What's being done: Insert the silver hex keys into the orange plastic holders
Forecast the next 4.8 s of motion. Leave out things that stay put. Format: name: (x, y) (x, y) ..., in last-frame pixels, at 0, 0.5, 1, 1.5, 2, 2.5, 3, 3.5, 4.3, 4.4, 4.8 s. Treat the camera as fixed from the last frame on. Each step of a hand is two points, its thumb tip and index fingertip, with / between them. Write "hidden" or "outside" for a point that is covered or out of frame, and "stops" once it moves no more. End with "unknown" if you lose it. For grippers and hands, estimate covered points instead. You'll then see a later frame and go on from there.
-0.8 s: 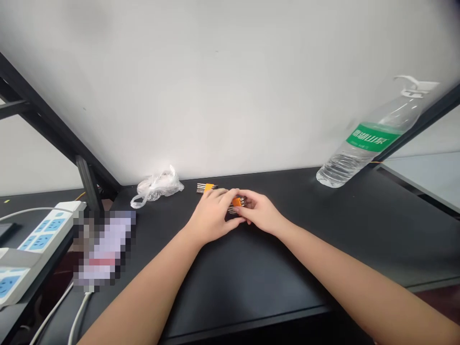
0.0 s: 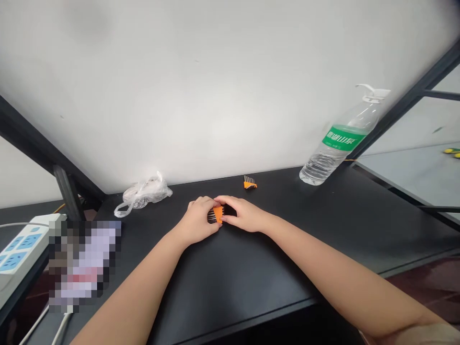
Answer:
orange plastic hex key holder: (218, 214) (219, 213) (211, 213) (207, 210) (208, 208) (212, 207) (214, 207) (206, 203) stops
bunch of silver hex keys: (213, 217) (225, 208) (223, 207) (227, 205) (227, 209) (231, 209) (225, 210) (227, 212) stops
left hand: (219, 223)/(223, 210) (222, 222)/(221, 215) (216, 222)/(211, 219) (212, 218)/(207, 217) (213, 217)/(208, 215) (219, 216)/(213, 214) (219, 216)/(212, 212) (213, 209)/(206, 208) stops
right hand: (225, 219)/(213, 203) (223, 213)/(218, 202) (227, 208)/(225, 201) (236, 203)/(233, 200) (235, 212)/(232, 208) (234, 213)/(228, 210) (229, 206)/(232, 212) (231, 212)/(240, 220) (234, 217)/(228, 215) (235, 217)/(228, 214) (240, 217)/(229, 212)

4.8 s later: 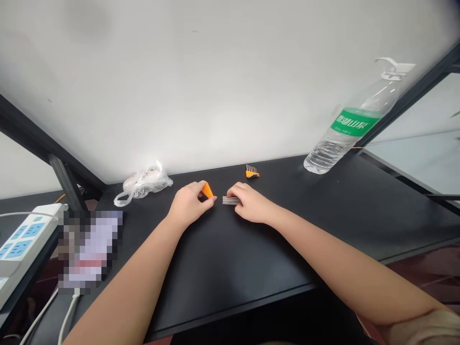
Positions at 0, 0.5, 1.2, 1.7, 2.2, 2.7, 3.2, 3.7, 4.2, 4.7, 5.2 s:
orange plastic hex key holder: (208, 191) (210, 193) (214, 195) (217, 198) (217, 197) (214, 195) (215, 196) stops
silver hex key: hidden hidden hidden hidden hidden (242, 196) (227, 191) (227, 192) (225, 196) hidden hidden
left hand: (214, 198)/(208, 195) (216, 202)/(214, 189) (220, 205)/(220, 189) (221, 208)/(222, 190) (222, 207)/(222, 191) (220, 204)/(218, 188) (222, 206)/(220, 190) (223, 209)/(223, 193) (225, 208)/(225, 195) (226, 210)/(226, 195) (224, 208)/(224, 191)
right hand: (241, 205)/(230, 201) (245, 198)/(240, 196) (242, 186)/(236, 189) (244, 190)/(234, 194) (244, 194)/(241, 194) (255, 199)/(253, 197) (241, 190)/(234, 193) (240, 200)/(232, 194) (236, 200)/(237, 200) (242, 196)/(244, 197) (255, 200)/(255, 198)

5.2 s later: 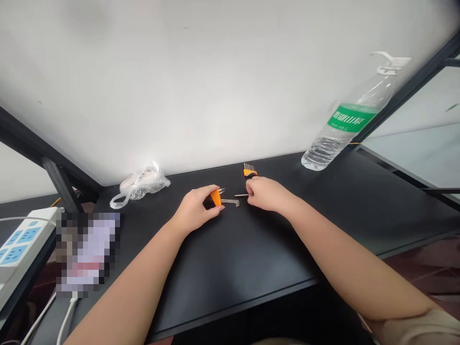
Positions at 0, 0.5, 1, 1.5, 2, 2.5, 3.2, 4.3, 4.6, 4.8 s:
silver hex key: (241, 195) (227, 193) (226, 196) hidden hidden hidden hidden hidden hidden hidden
silver hex key: hidden hidden hidden hidden (242, 194) (228, 197) (227, 199) hidden hidden hidden
silver hex key: hidden hidden hidden hidden hidden hidden hidden (237, 199) (225, 194) (222, 193)
right hand: (253, 198)/(253, 197) (239, 191)/(234, 196) (231, 203)/(230, 201) (241, 197)/(244, 198) (252, 201)/(254, 201) (239, 198)/(240, 202) (231, 200)/(229, 203) (248, 201)/(248, 202) (238, 195)/(236, 200) (236, 194)/(232, 200)

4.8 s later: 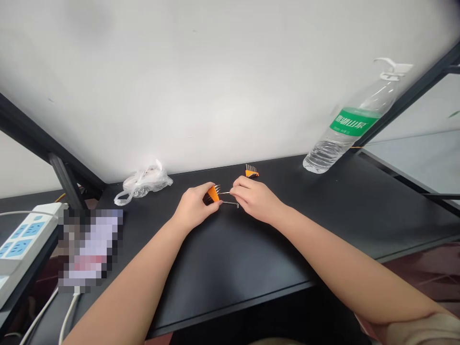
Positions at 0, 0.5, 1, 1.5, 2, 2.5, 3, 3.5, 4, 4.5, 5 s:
silver hex key: hidden hidden hidden hidden hidden hidden hidden (241, 219) (234, 202) (228, 201) (227, 201)
left hand: (219, 202)/(218, 188) (222, 205)/(221, 192) (224, 208)/(223, 195) (226, 208)/(224, 194) (224, 206)/(222, 192) (222, 205)/(221, 190) (223, 204)/(221, 190) (223, 205)/(221, 190) (223, 206)/(222, 191) (224, 207)/(223, 191) (225, 207)/(225, 198)
right hand: (238, 194)/(233, 200) (238, 195)/(233, 201) (238, 200)/(232, 206) (231, 200)/(232, 205) (236, 197)/(238, 200) (244, 200)/(241, 205) (247, 205)/(246, 210) (245, 214)/(247, 213) (245, 206)/(245, 208) (237, 201)/(236, 207) (234, 204)/(231, 204)

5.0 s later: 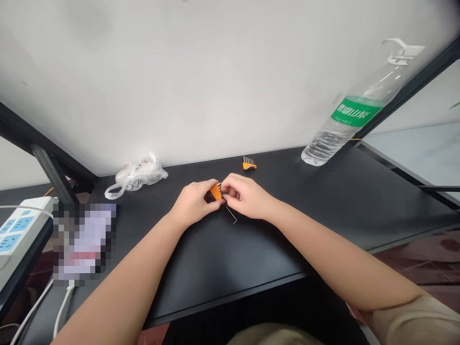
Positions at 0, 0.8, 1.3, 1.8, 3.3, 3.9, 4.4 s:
orange plastic hex key holder: (249, 166) (249, 166) (249, 166) (249, 166) (245, 166) (221, 191) (219, 193)
orange plastic hex key holder: (216, 192) (214, 189) (214, 189) (215, 190) (203, 186) (198, 182) (198, 182)
bunch of silver hex keys: (248, 160) (248, 160) (248, 160) (248, 160) (246, 160) (226, 188) (227, 191)
silver hex key: (232, 216) (232, 205) (225, 198) (224, 198) hidden hidden hidden
left hand: (221, 201)/(221, 191) (219, 199)/(218, 183) (219, 200)/(219, 184) (219, 200)/(219, 184) (208, 193)/(207, 179) (229, 203)/(226, 187) (228, 206)/(223, 205)
right hand: (230, 197)/(227, 197) (241, 208)/(242, 210) (233, 201)/(234, 204) (235, 201)/(234, 205) (248, 175)/(244, 171) (227, 182)/(228, 185) (220, 200)/(228, 202)

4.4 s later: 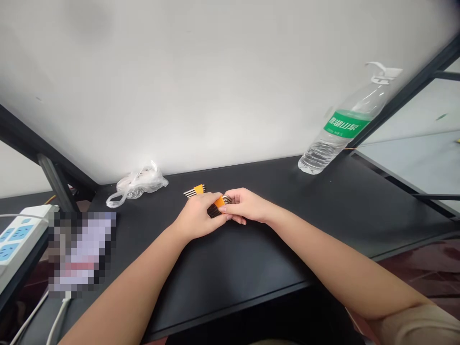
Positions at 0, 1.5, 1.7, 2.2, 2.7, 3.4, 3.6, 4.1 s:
left hand: (228, 214)/(222, 213) (226, 211)/(216, 211) (226, 212)/(214, 213) (226, 211)/(211, 213) (227, 211)/(218, 211) (226, 212)/(224, 207) (226, 211)/(219, 208) (228, 212)/(218, 213)
right hand: (220, 209)/(227, 210) (218, 193)/(227, 210) (221, 189)/(227, 206) (219, 190)/(228, 207) (221, 188)/(230, 206) (218, 194)/(229, 213) (218, 190)/(228, 208) (223, 186)/(227, 206)

